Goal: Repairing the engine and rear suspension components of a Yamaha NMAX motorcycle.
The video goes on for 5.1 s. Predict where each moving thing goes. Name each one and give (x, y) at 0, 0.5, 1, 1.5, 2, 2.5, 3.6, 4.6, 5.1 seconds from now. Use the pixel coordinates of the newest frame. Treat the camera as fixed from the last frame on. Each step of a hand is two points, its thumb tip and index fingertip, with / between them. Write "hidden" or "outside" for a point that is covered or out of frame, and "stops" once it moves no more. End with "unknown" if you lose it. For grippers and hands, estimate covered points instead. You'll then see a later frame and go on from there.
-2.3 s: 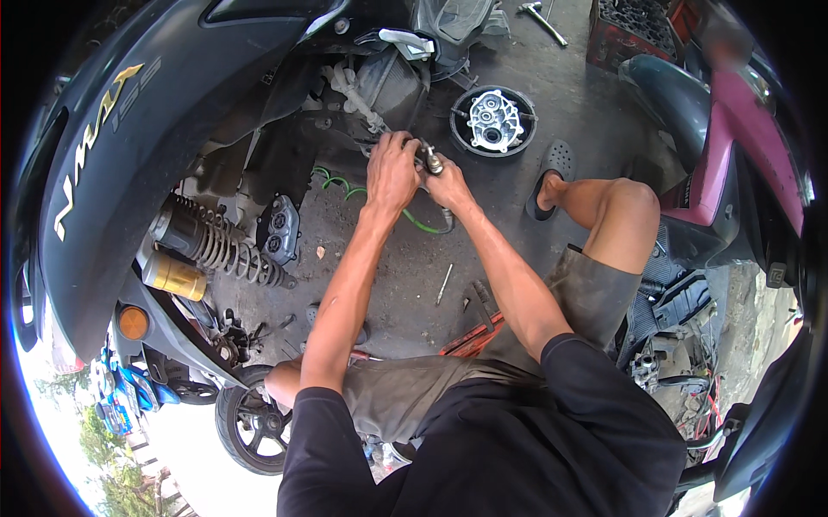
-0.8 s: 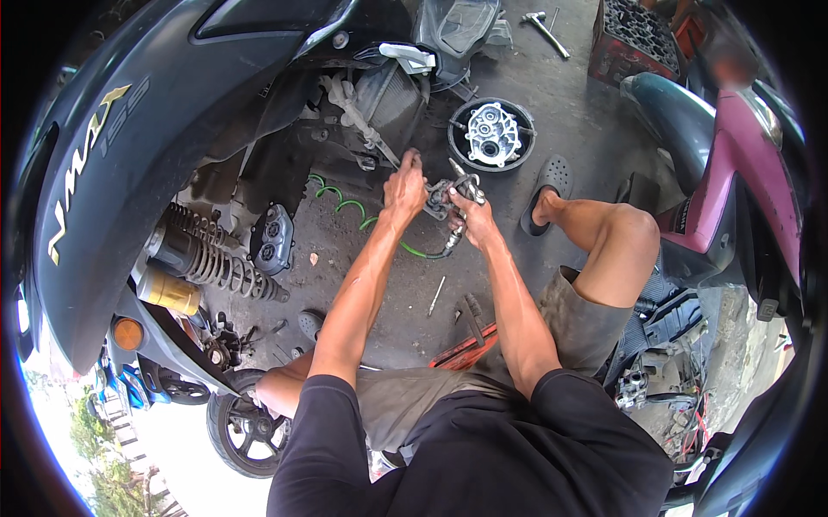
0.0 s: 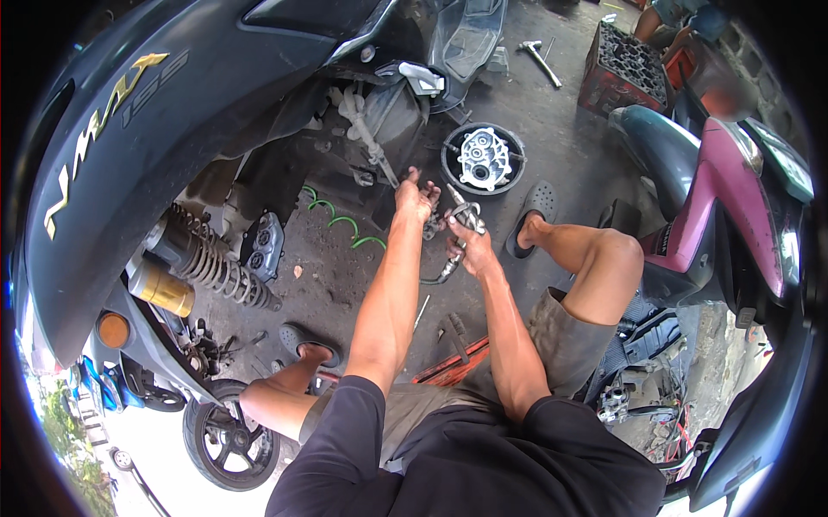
metal air blow gun: (466, 216) (461, 212) (417, 199) (419, 194) (414, 200) (418, 199) (414, 196) (420, 187) (405, 184)
green coiled air hose: (342, 222) (338, 222) (338, 238) (335, 239) (332, 240) (331, 238) (331, 239) (328, 233) (323, 237)
left hand: (414, 169)/(414, 170) (426, 174)/(431, 178) (386, 279)/(385, 280) (412, 310)/(415, 318) (422, 325)/(422, 326) (425, 327)/(423, 331) (432, 328)/(430, 330) (473, 342)/(474, 341) (444, 319)/(445, 323)
right hand: (451, 220)/(449, 218) (445, 217)/(444, 215) (401, 203)/(405, 210) (404, 198)/(409, 206) (395, 202)/(400, 209) (397, 199)/(400, 204) (394, 196)/(396, 202) (399, 189)/(402, 195) (382, 188)/(386, 193)

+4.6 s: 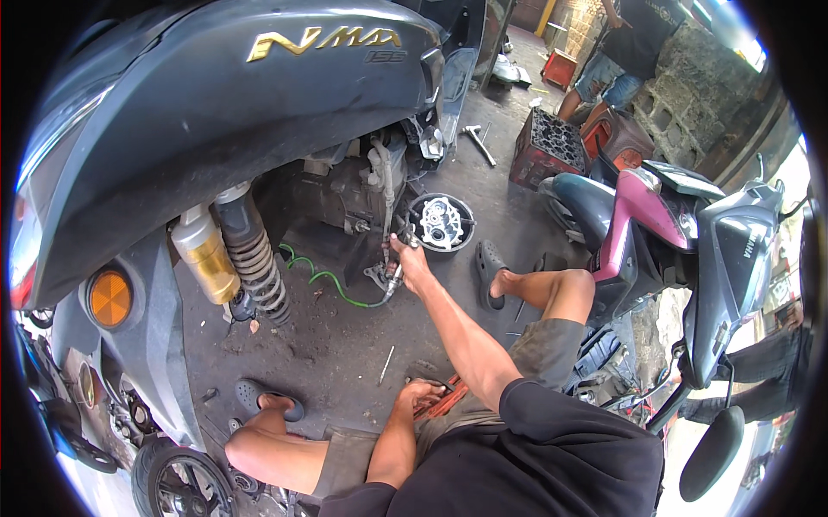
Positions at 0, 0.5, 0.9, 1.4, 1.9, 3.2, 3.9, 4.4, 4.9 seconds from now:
metal air blow gun: (406, 237) (396, 232) (386, 246) (363, 235) (349, 235) (372, 242) (357, 248) (350, 251) (348, 249)
green coiled air hose: (318, 274) (314, 277) (312, 281) (313, 280) (301, 271) (324, 258) (307, 283) (304, 284) (296, 282)
left hand: (440, 384)/(438, 385) (410, 366)/(411, 370) (398, 358)/(400, 364) (396, 373)/(396, 385) (430, 394)/(422, 403) (412, 387)/(411, 393) (419, 386)/(412, 387) stops
right hand: (389, 237)/(389, 243) (377, 235)/(377, 240) (368, 242)/(369, 244) (347, 236)/(350, 234) (335, 234)/(341, 230) (355, 242)/(357, 244) (342, 254)/(344, 257) (335, 254)/(338, 255) (332, 250)/(336, 256)

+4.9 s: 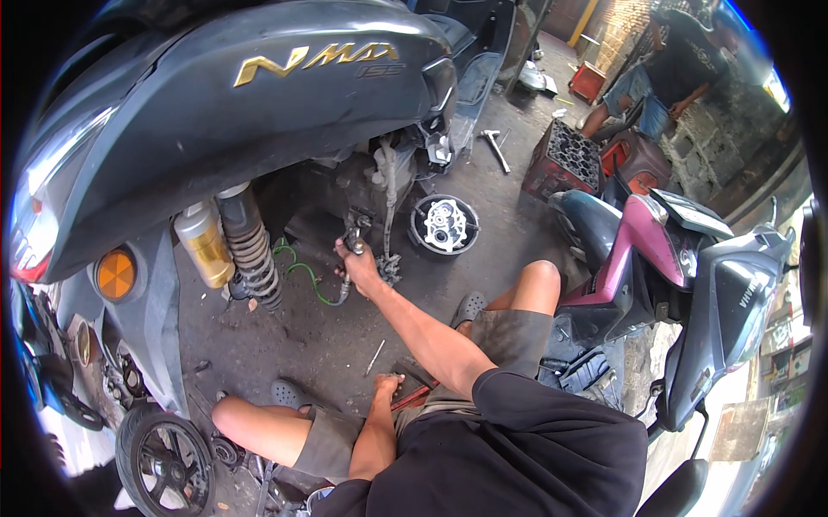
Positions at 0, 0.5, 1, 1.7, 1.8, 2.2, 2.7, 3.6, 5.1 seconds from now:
metal air blow gun: (354, 240) (346, 242) (350, 239) (341, 236) (343, 232) (344, 224) (336, 215) (364, 263) (367, 356)
green coiled air hose: (300, 266) (298, 272) (296, 266) (301, 273) (304, 268) (320, 285) (322, 277) (309, 282) (281, 310)
left hand: (404, 377)/(402, 379) (403, 376)/(401, 380) (402, 375)/(400, 378) (403, 372)/(402, 377) (404, 373)/(403, 377) (405, 373)/(399, 377) (402, 379)/(394, 383) (406, 376)/(405, 383) (353, 366)/(339, 360)
right hand: (339, 240)/(342, 246) (330, 244)/(333, 251) (337, 239)/(340, 243) (327, 236)/(330, 241) (326, 233)/(329, 239) (324, 226)/(327, 231) (319, 218)/(321, 220) (354, 260)/(358, 264) (392, 371)/(385, 367)

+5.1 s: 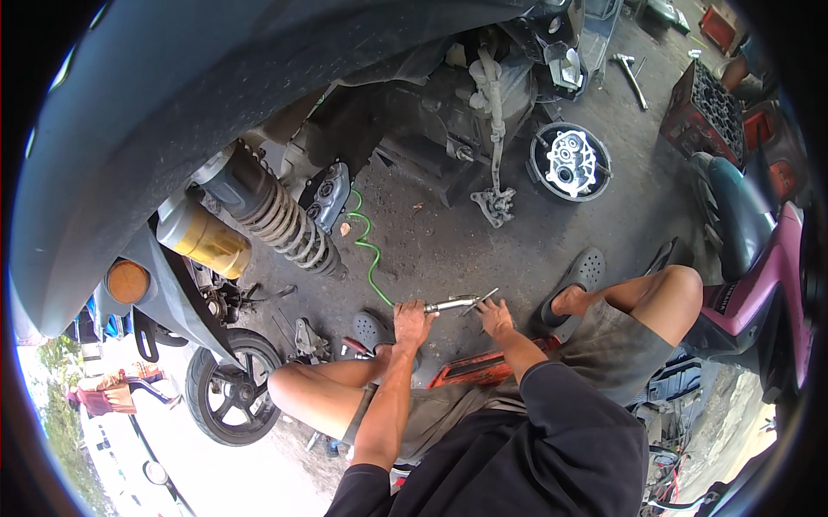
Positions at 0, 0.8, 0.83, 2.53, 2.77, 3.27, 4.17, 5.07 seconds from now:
metal air blow gun: (455, 305) (444, 319) (444, 320) (382, 247) stops
green coiled air hose: (366, 244) (366, 237) (366, 239) (343, 198) stops
thin metal scraper tool: (484, 299) (500, 247) (503, 247) (384, 154) (409, 140) (394, 156) (404, 140) (409, 131)
left hand: (437, 315)/(424, 305) (423, 316)/(419, 307) (422, 315)/(419, 307) (425, 313)/(421, 292) (456, 302)/(453, 278) (449, 304)/(448, 281) (435, 310)/(433, 288) (440, 309)/(437, 286)
right hand: (483, 318)/(477, 311) (501, 252)/(505, 250) (504, 252)/(507, 251) (390, 159)/(398, 162) (398, 153)/(404, 152) (401, 164)/(405, 158) (402, 148)/(408, 147) (404, 144)/(410, 141)

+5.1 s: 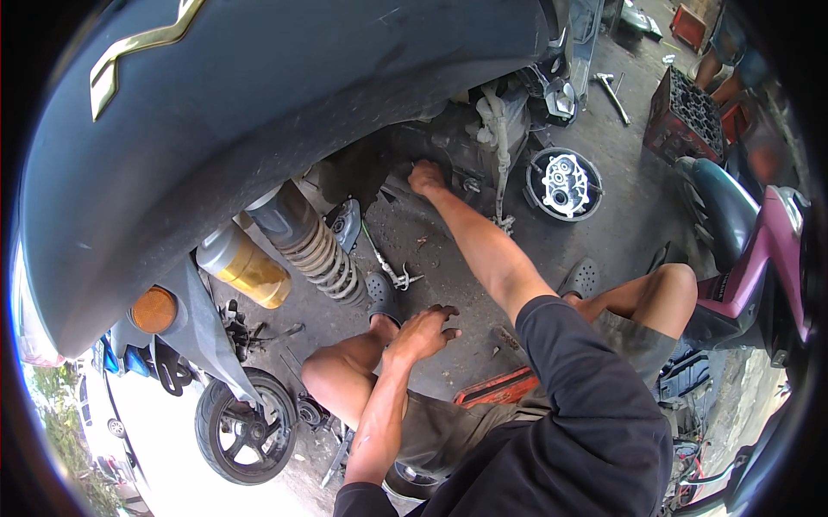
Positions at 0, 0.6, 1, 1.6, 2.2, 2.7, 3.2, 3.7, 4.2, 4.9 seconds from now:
thin metal scraper tool: (413, 164) hidden hidden hidden hidden hidden (390, 185) hidden hidden (384, 189)
right hand: (408, 177)/(413, 174) (397, 182)/(403, 180) (408, 180)/(411, 173) (397, 191)/(400, 186) (399, 188)/(400, 182) (398, 190)/(397, 182) (399, 198)/(398, 195) (402, 180)/(401, 177) (401, 184)/(401, 178) (387, 200)/(390, 192)

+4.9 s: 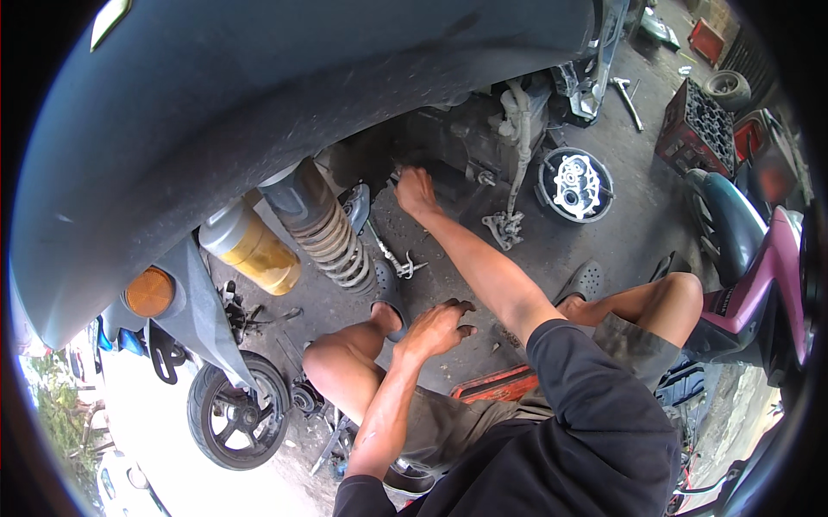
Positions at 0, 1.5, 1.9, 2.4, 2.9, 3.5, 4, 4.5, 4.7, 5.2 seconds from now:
thin metal scraper tool: (396, 176) (473, 175) (465, 168) (472, 180) (478, 175) (466, 188) (481, 187) (473, 181) (482, 175) (466, 178)
left hand: (474, 331)/(470, 308) (467, 326)/(462, 302) (458, 327)/(452, 303) (458, 329)/(452, 305) (452, 332)/(445, 309) (460, 327)/(455, 303) (467, 327)/(462, 303) (456, 330)/(451, 305) stops
right hand: (399, 188)/(402, 179) (460, 173)/(460, 174) (465, 172)/(463, 174) (465, 175)/(465, 176) (462, 175)/(461, 176) (482, 193)/(480, 197) (482, 196)/(479, 202) (470, 182)/(466, 186) (470, 185)/(469, 182) (464, 182)/(462, 179)

